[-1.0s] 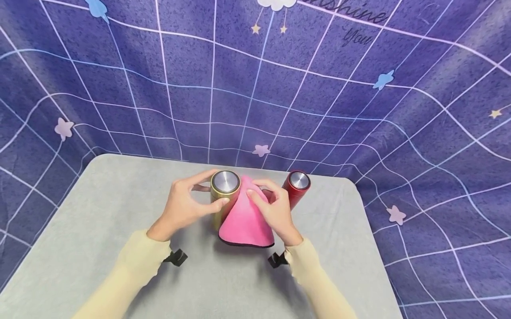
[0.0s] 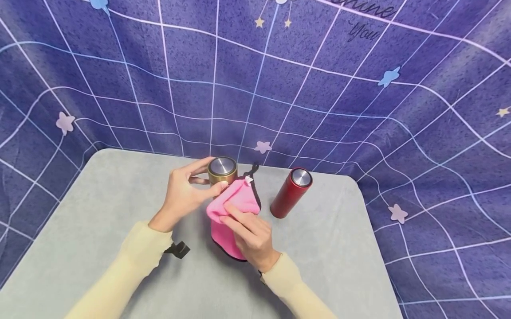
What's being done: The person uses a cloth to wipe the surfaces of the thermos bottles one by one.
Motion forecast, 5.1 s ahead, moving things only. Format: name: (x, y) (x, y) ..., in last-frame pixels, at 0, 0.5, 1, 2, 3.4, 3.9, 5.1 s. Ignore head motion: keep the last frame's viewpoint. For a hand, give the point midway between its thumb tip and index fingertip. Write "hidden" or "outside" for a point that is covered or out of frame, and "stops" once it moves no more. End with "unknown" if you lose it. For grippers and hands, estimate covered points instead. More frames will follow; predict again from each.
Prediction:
gold thermos bottle: (223, 182) (222, 178) (226, 180) (227, 185) (229, 183) (228, 185) (218, 197)
pink cleaning cloth: (232, 215) (226, 218) (223, 222) (214, 233) (204, 225) (203, 220) (238, 221)
right hand: (219, 218) (206, 212) (202, 207) (199, 212) (198, 210) (197, 211) (239, 204)

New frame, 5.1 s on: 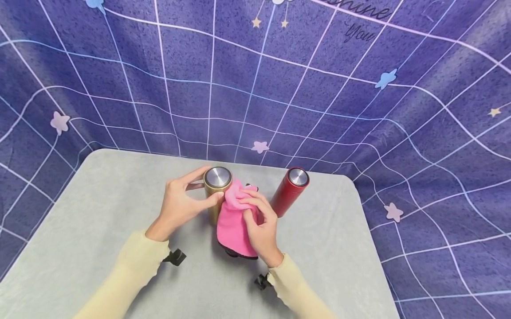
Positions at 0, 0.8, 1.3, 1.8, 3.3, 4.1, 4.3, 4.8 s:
gold thermos bottle: (216, 198) (218, 208) (218, 208) (218, 208) (217, 204) stops
pink cleaning cloth: (236, 222) (246, 211) (246, 208) (243, 209) (247, 182) (244, 201) stops
left hand: (212, 182) (212, 198) (213, 203) (215, 207) (217, 196) (211, 200) stops
right hand: (236, 204) (243, 186) (242, 185) (229, 186) (219, 193) (218, 183) (220, 182) (226, 180)

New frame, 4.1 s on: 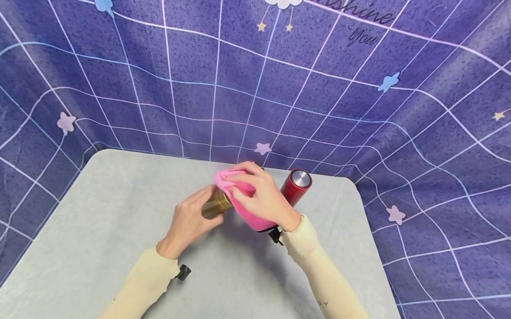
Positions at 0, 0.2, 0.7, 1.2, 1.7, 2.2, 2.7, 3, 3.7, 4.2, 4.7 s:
pink cleaning cloth: (248, 202) (248, 203) (248, 204) (245, 204) (242, 188) (246, 184) (252, 185) (248, 196) (257, 204) (248, 208) (252, 211)
right hand: (222, 184) (223, 183) (230, 181) (230, 184) (219, 197) (214, 196) (212, 191) (212, 191) (230, 174) (239, 176) (246, 183)

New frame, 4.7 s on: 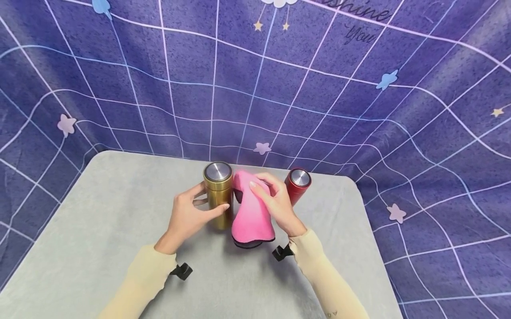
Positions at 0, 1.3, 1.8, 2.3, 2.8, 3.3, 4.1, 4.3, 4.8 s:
gold thermos bottle: (220, 196) (206, 183) (203, 179) (201, 174) (202, 177) (202, 178) (202, 183) (200, 182) (199, 176)
pink cleaning cloth: (252, 211) (237, 230) (239, 231) (235, 238) (235, 232) (246, 219) (248, 226) (245, 229) (235, 237)
left hand: (216, 194) (203, 187) (199, 183) (196, 182) (200, 183) (200, 185) (197, 188) (195, 187) (194, 185)
right hand: (245, 182) (239, 197) (234, 188) (232, 194) (240, 198) (234, 196) stops

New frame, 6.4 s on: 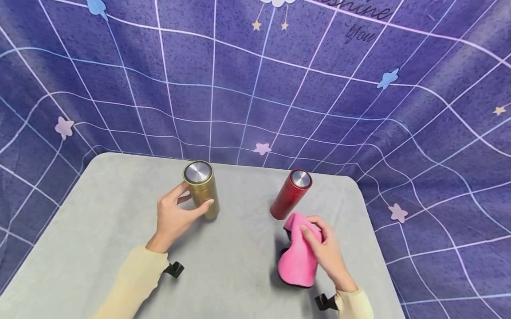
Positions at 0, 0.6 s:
pink cleaning cloth: (299, 253) (331, 225)
right hand: (295, 225) (324, 198)

